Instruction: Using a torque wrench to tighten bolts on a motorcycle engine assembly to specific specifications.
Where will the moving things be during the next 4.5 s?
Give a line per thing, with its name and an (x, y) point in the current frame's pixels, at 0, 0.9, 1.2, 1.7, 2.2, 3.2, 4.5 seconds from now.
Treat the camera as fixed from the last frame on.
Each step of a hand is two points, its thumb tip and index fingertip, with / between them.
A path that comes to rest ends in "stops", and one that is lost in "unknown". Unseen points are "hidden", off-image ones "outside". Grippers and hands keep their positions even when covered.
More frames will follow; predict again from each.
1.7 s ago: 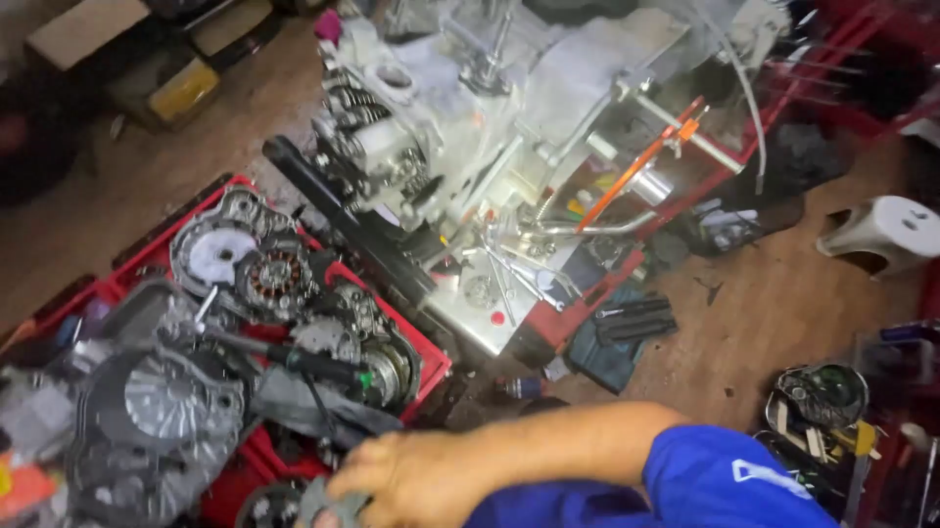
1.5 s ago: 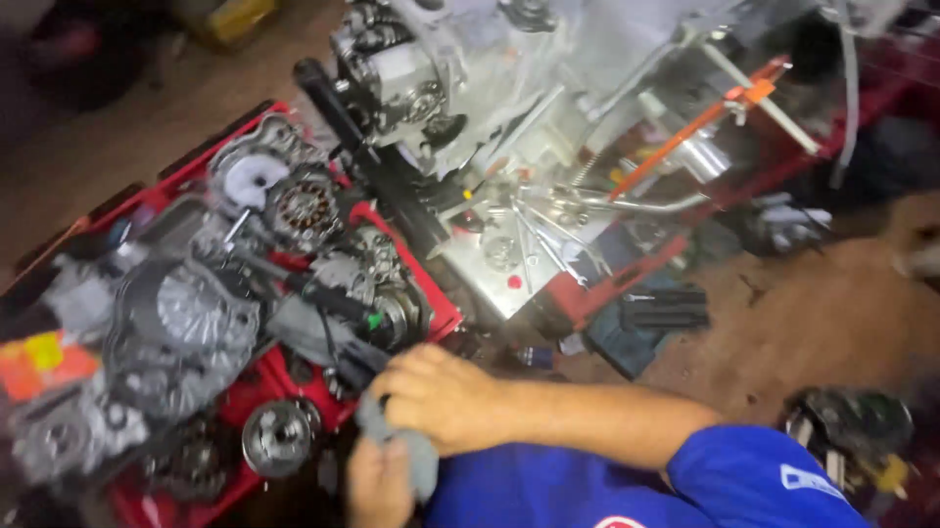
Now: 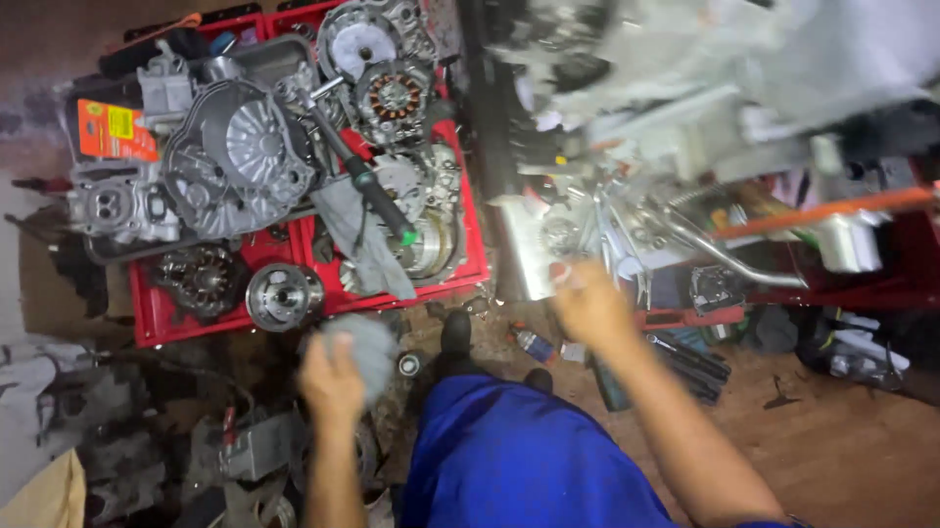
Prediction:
grey cloth rag: (361, 353) (319, 316) (312, 310) (301, 300) stops
black torque wrench with green ring: (360, 173) (330, 168) (323, 155) (269, 143) (343, 147) (345, 150) (370, 163)
chrome deep socket: (326, 88) (280, 72) (260, 95) (218, 143) (160, 210) (292, 235) (432, 271)
left hand: (344, 334)/(332, 332) (270, 275)/(229, 264) (241, 268)/(197, 259) (245, 112)/(234, 80) (238, 245)/(228, 226) (306, 254)/(305, 246) (416, 265)/(408, 254)
right hand: (552, 291)/(558, 269) (311, 140)/(325, 111) (309, 105)/(313, 108) (269, 105)/(282, 152) (311, 113)/(333, 135) (329, 181)/(335, 163) (600, 264)/(611, 251)

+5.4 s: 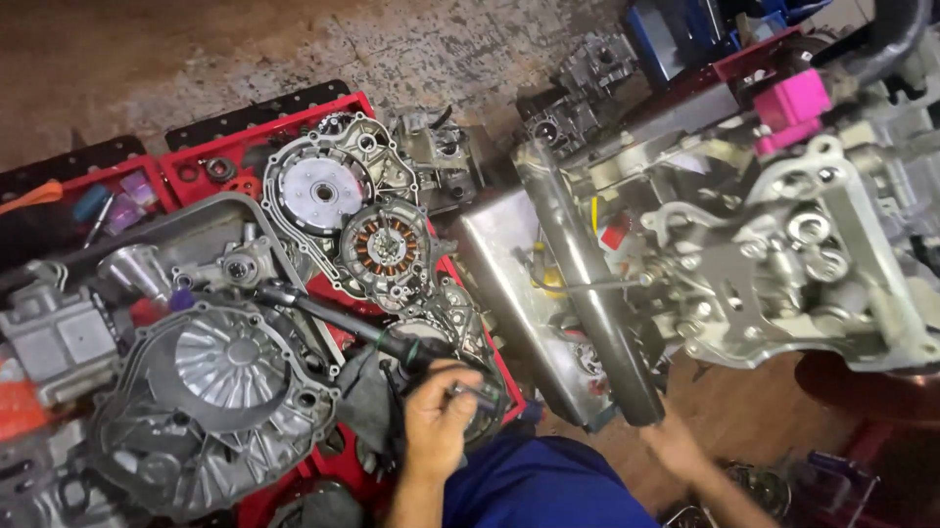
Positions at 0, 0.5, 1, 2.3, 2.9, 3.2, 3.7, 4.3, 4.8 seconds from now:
chrome deep socket: (473, 395) (507, 428) (508, 425) (636, 237) (635, 227) (634, 222) (576, 228) (553, 236) (581, 233)
chrome ratchet handle: (597, 391) (559, 430) (532, 410) (595, 270) (577, 289) (567, 299) (551, 317) (547, 288) (566, 306)
left hand: (473, 394)/(478, 380) (521, 456)/(513, 428) (539, 501)/(509, 419) (617, 235)/(632, 226) (659, 239)/(645, 241) (631, 210)/(625, 225) (541, 283)/(554, 198) (634, 261)/(614, 226) (634, 215)/(620, 233)
right hand: (627, 415)/(629, 405) (581, 422)/(551, 459) (535, 436)/(544, 401) (523, 357)/(517, 354) (516, 302)/(490, 332) (555, 304)/(518, 358) (558, 354)/(535, 385) (508, 302)/(481, 291) (531, 317)/(502, 335)

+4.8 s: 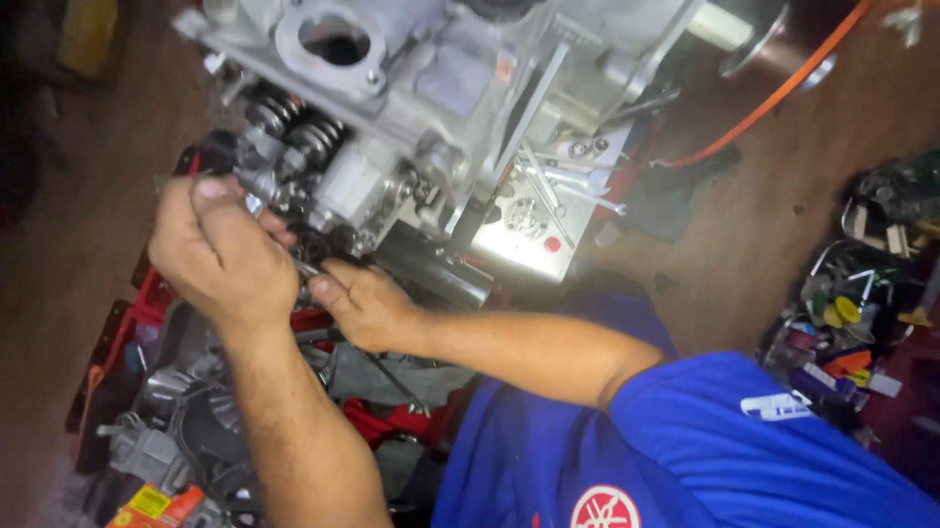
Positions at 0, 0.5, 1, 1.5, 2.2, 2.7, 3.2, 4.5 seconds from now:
chrome deep socket: (254, 205) (258, 198) (265, 185) (276, 191) (292, 194) hidden hidden hidden
chrome ratchet handle: (304, 270) (303, 282) (304, 280) (313, 292) (329, 287) (311, 282) (321, 285) hidden
left hand: (201, 193)/(240, 201) (203, 196)/(250, 192) (204, 203)/(252, 205) (219, 206)/(258, 214) (310, 288)/(346, 277) (322, 307)/(379, 303) (331, 307)/(383, 310) (363, 308)/(368, 286)
right hand: (309, 287)/(325, 305) (314, 289)/(335, 313) (316, 299)/(339, 322) (325, 303)/(350, 327) (352, 321)/(352, 320) (447, 330)/(431, 322) (453, 318)/(438, 316) (458, 341)/(454, 332)

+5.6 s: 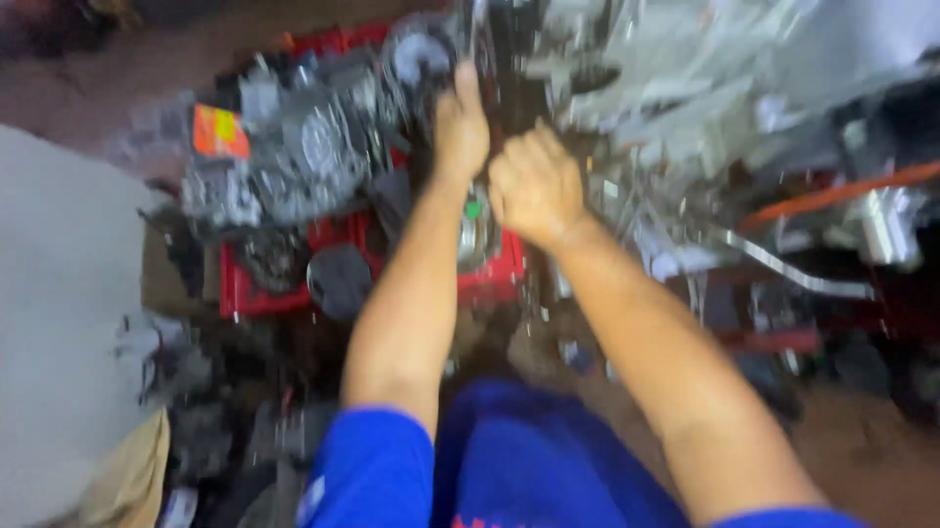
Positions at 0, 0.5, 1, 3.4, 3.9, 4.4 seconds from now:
chrome deep socket: hidden (503, 6) outside outside (571, 21) hidden
chrome ratchet handle: (474, 51) (472, 71) (486, 57) (502, 2) (540, 135) outside
left hand: (469, 87)/(496, 128) (478, 82)/(486, 87) (491, 82)/(491, 90) (436, 10)/(490, 9) outside/(501, 4) outside

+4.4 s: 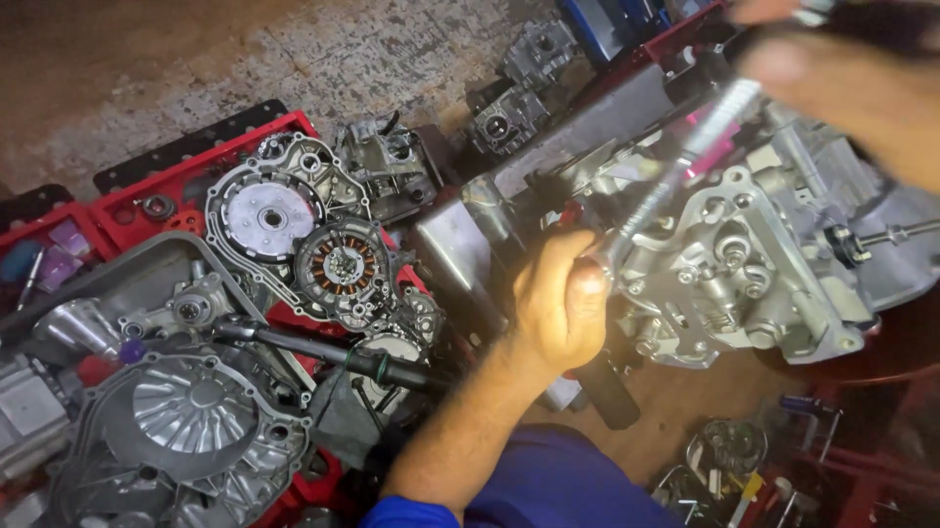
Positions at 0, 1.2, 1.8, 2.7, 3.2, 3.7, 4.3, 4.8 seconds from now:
chrome ratchet handle: (679, 173) hidden (643, 421) (425, 428) hidden hidden hidden hidden
left hand: (589, 280)/(599, 249) (642, 279)/(575, 273) (614, 263)/(568, 257) (634, 274)/(579, 272) (617, 276)/(595, 262) (589, 275)/(595, 247) (593, 279)/(600, 244) (592, 271)/(597, 237)

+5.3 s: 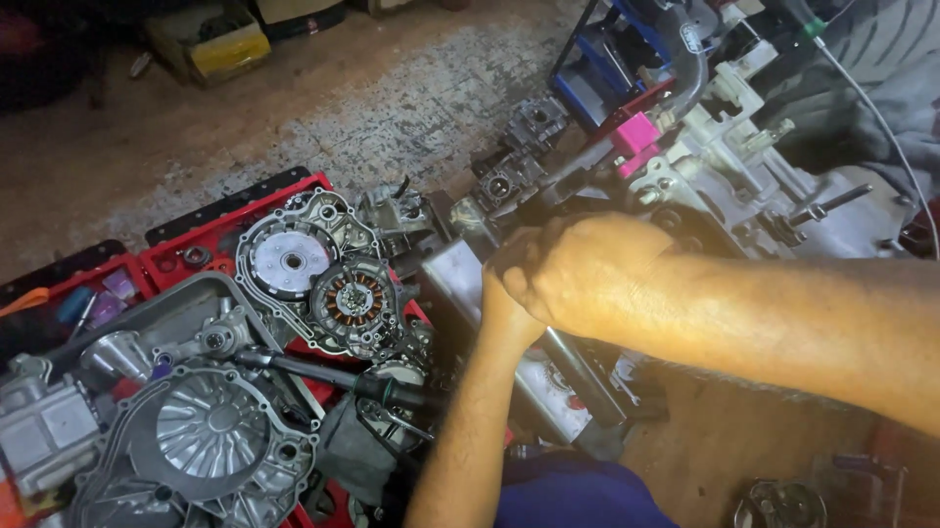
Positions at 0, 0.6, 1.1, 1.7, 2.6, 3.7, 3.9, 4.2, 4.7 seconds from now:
small metal engine fastener: hidden hidden hidden hidden hidden hidden (713, 482) (645, 402) hidden
left hand: (564, 260)/(566, 232) (562, 260)/(563, 233) (560, 260)/(562, 235) (558, 258)/(561, 234) (562, 260)/(566, 238) (559, 260)/(571, 244) (550, 275)/(556, 265) (549, 266)/(559, 254) (587, 239)/(595, 243)
right hand: (564, 285)/(564, 279) (550, 300)/(565, 291) (557, 286)/(567, 277) (559, 291)/(568, 279) (602, 289)/(572, 277) (716, 485)/(728, 477) (699, 495)/(698, 487) (636, 408)/(645, 407) (613, 366)/(613, 363)

